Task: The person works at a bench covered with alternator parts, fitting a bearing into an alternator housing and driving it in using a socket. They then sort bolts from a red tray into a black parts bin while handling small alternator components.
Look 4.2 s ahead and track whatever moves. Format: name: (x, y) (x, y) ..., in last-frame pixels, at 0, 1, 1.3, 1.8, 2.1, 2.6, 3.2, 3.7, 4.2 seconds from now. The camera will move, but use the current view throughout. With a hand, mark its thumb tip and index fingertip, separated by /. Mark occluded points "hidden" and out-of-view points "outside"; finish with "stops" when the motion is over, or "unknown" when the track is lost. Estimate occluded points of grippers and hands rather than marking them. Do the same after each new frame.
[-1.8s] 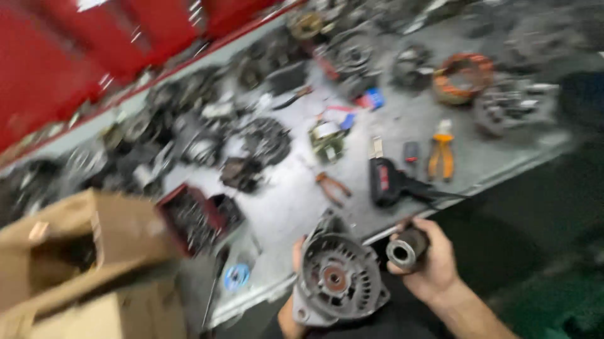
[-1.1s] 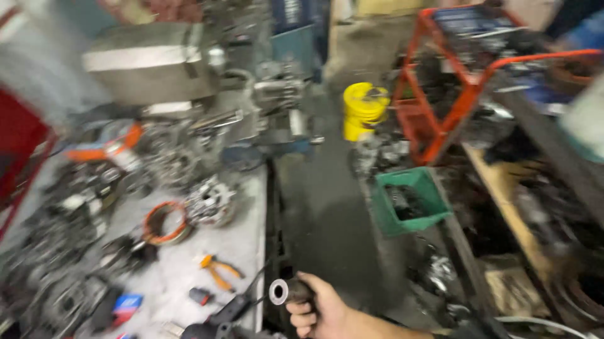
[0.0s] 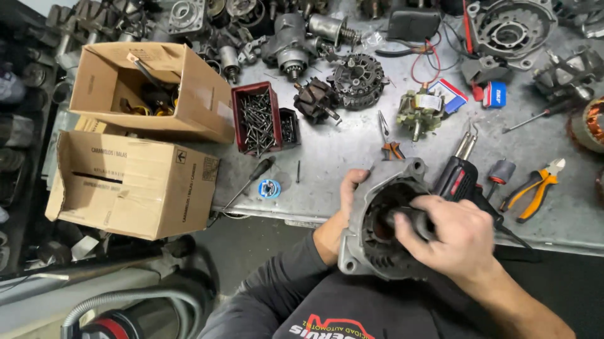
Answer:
silver alternator housing with bearing: (389, 224) (373, 212) (369, 218) (369, 240) (367, 248) (380, 260) (376, 251) (380, 259) (380, 258)
long steel socket tube: (413, 222) (509, 227) (474, 225) (402, 241) (391, 248) (376, 260) (416, 270) (387, 270) (393, 259)
left hand: (354, 175)/(393, 176) (341, 174)/(394, 181) (338, 174)/(391, 181) (339, 190)/(382, 197) (339, 197)/(382, 203) (359, 200)/(392, 205) (356, 197)/(392, 204) (363, 202)/(394, 211) (365, 203)/(398, 213)
right hand: (403, 217)/(418, 206) (551, 227)/(517, 224) (526, 232)/(475, 207) (414, 248)/(415, 223) (397, 256)/(398, 232) (377, 259)/(387, 243) (412, 268)/(424, 250) (394, 270)/(401, 255) (391, 255)/(400, 244)

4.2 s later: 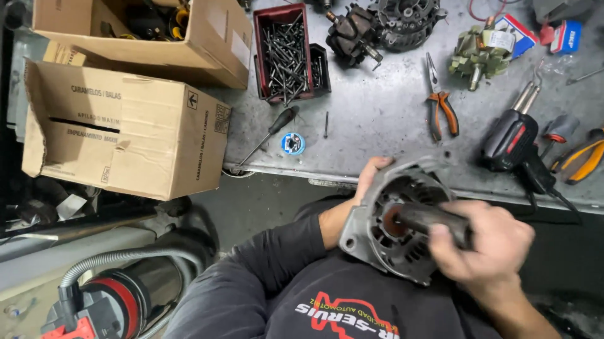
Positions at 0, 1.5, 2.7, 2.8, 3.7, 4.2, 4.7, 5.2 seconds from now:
silver alternator housing with bearing: (398, 219) (380, 195) (384, 165) (377, 167) (360, 144) (360, 144) (360, 144) (367, 141)
long steel socket tube: (434, 223) outside hidden hidden hidden hidden hidden outside
red tray of bolts: (282, 53) (282, 53) (282, 53) (282, 53) (282, 53) (282, 53) (266, 63) (268, 56)
left hand: (392, 162)/(428, 174) (354, 155)/(390, 163) (354, 136)/(365, 134) (351, 136)/(354, 135) (240, 105)/(242, 105) (240, 84)/(237, 80) (245, 84)/(237, 73) (254, 84)/(247, 71)
right hand: (433, 219)/(444, 207) outside (517, 204)/(522, 190) (496, 200)/(502, 186) (381, 209)/(387, 189) (394, 220)/(404, 208) (361, 214)/(370, 193) (360, 173)/(356, 180)

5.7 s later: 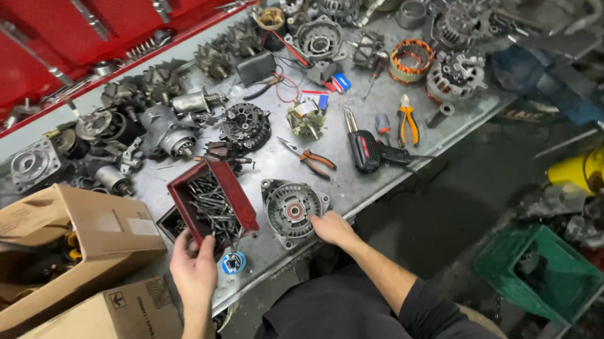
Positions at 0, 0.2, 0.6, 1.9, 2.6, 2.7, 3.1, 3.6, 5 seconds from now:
silver alternator housing with bearing: (293, 211) (300, 209) (349, 192) (228, 117) (214, 156) stops
red tray of bolts: (213, 205) (231, 204) (261, 211) (271, 211) stops
left hand: (208, 237)/(195, 227) (225, 237)/(215, 226) (256, 237)/(242, 229) (265, 259)/(254, 251) (274, 248)/(264, 241) (286, 250)/(259, 233) (286, 241)/(254, 220) (280, 260)/(258, 242) (268, 253)/(261, 244)
right hand: (311, 219)/(324, 226) (323, 216)/(327, 223) (367, 211)/(368, 228) (263, 122)/(263, 135) (303, 161)/(304, 173) (323, 192)/(325, 197) (322, 235)/(326, 232) (302, 194)/(305, 188) (293, 228)/(291, 219)

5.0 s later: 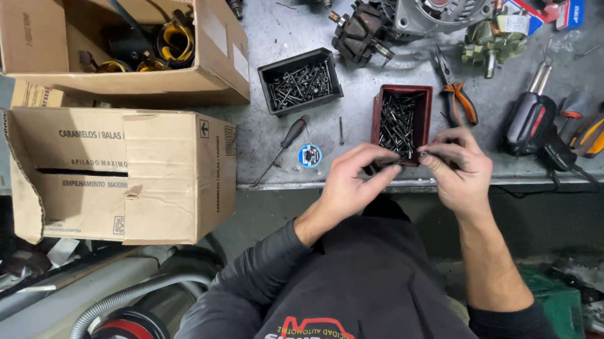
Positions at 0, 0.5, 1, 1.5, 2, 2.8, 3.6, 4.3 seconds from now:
left hand: (393, 170)/(391, 156) (385, 184)/(381, 164) (373, 183)/(379, 153) (372, 179)/(380, 151) (374, 182)/(379, 148) (373, 186)/(378, 150) stops
right hand: (421, 156)/(427, 146) (424, 150)/(431, 140) (412, 133)/(396, 116) (403, 141)/(407, 118) (395, 155)/(394, 124) (391, 151)/(397, 102) (409, 135)/(411, 94) (393, 148)/(390, 138)

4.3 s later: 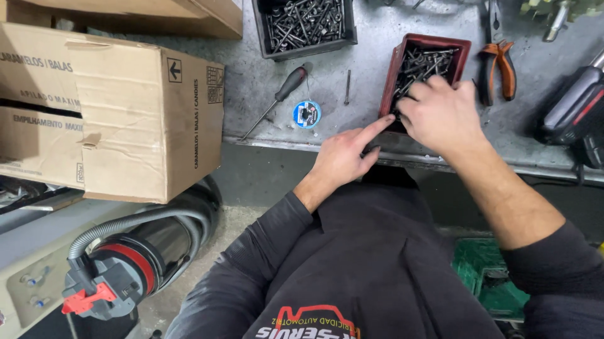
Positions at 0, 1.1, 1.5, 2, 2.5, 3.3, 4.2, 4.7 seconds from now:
dark steel bolt: hidden hidden hidden (405, 131) (396, 155) (367, 154) (349, 146) (346, 146)
left hand: (376, 153)/(389, 114) (372, 155)/(387, 116) (377, 145)/(381, 113) (408, 137)/(412, 128) (406, 164)/(407, 148) (380, 166)/(383, 153) (361, 154)/(362, 142) (358, 154)/(360, 141)
right hand: (408, 111)/(407, 98) (399, 115)/(409, 115) (423, 114)/(433, 111) (425, 136)/(435, 128) (412, 156)/(418, 147) (413, 151)/(414, 144) (418, 113)/(425, 103) (433, 101)/(430, 99)

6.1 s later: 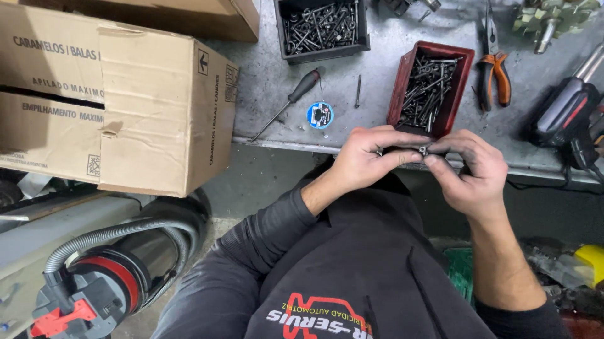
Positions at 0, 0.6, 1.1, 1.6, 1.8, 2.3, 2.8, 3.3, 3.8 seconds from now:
dark steel bolt: (404, 148) (389, 155) (389, 155) (385, 153) (375, 150) (365, 143) hidden hidden hidden
left hand: (415, 157)/(423, 137) (396, 166)/(401, 153) (390, 155)/(397, 152) (393, 159)/(397, 153) (388, 156)/(391, 150) (376, 147)/(378, 141) (385, 146)/(402, 114) (377, 148)/(397, 124) (378, 156)/(385, 140)
right hand: (428, 155)/(437, 147) (416, 165)/(421, 156) (413, 155)/(416, 148) (406, 159)/(412, 153) (423, 144)/(429, 140) (461, 94)/(468, 86) (412, 151)/(413, 108) (426, 124)/(441, 120) (421, 119)/(424, 101)

